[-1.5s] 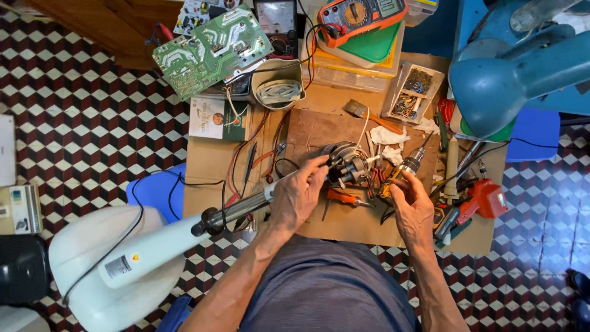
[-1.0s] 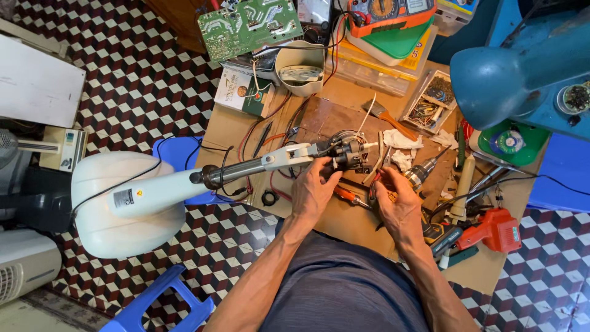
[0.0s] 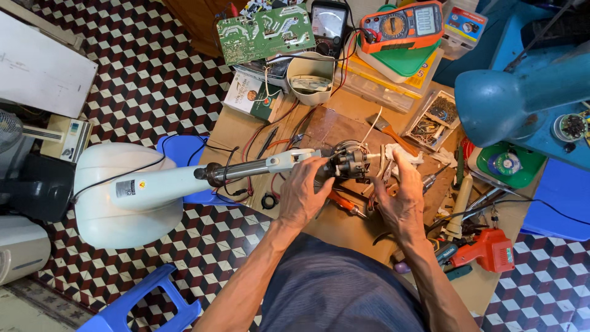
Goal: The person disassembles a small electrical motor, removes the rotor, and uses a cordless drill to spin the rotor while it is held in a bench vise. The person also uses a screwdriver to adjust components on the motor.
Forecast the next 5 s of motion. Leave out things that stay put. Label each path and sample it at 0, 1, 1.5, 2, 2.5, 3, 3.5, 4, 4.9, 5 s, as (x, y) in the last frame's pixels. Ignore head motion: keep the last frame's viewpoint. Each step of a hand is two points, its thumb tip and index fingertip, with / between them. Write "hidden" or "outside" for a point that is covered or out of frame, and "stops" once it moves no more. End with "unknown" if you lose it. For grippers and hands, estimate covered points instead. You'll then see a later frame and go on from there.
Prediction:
yellow and black cordless drill: (405, 201) (405, 201) (394, 206) (430, 236) (397, 254) (371, 204) (369, 199) (374, 187) stops
left hand: (331, 180)/(322, 160) (353, 176)/(352, 136) (356, 178)/(355, 140) (354, 180)/(351, 135) (334, 181)/(338, 142) (332, 177)/(334, 149) stops
right hand: (376, 180)/(396, 152) (374, 177)/(373, 171) (403, 232)/(426, 213) (414, 246)/(450, 229) (352, 240)/(374, 231) (329, 193)/(353, 194) (328, 189)/(350, 187) (327, 185)/(342, 183) (326, 174)/(338, 181) (325, 177)/(340, 180)

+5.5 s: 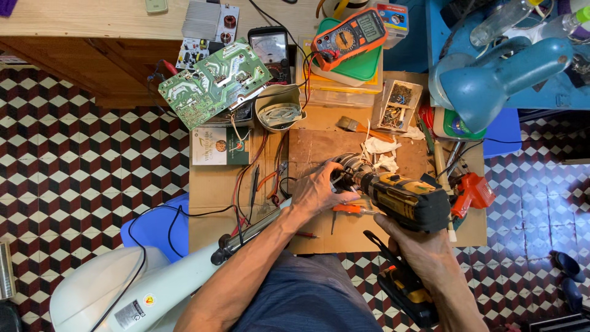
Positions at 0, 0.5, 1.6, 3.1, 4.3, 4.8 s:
white pedestal fan stand with exposed motor: (227, 246) (231, 245) (255, 244) (256, 240) (256, 241) (247, 244)
yellow and black cordless drill: (408, 201) (414, 202) (449, 194) stops
left hand: (356, 199)/(340, 169) (358, 195)/(343, 165) (346, 177)/(347, 169) (347, 170)/(346, 165) (350, 166)/(349, 163) (349, 169)/(351, 164)
right hand: (378, 219)/(383, 216) (383, 219)/(388, 219) (414, 209)/(420, 204) (413, 208)/(416, 206) (414, 202)/(414, 199) (414, 203)/(414, 199)

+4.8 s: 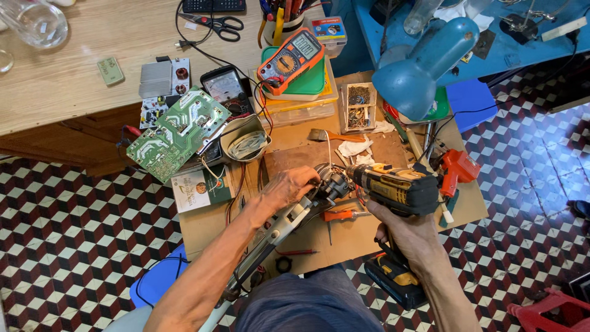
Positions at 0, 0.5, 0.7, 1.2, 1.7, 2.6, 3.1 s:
yellow and black cordless drill: (397, 188) (397, 189) (394, 189) (394, 187) (397, 189) (402, 191) (415, 196)
left hand: (315, 185)/(316, 179) (314, 187)/(315, 181) (315, 186)/(314, 180) (313, 185)/(314, 173) (329, 156)/(330, 150) (323, 161)/(328, 161) (336, 163)/(339, 161)
right hand: (370, 206)/(372, 200) (368, 204)/(370, 200) (366, 204)/(369, 199) (367, 204)/(370, 197) (367, 203)/(371, 195) (371, 203)/(373, 200) (383, 211)/(387, 203)

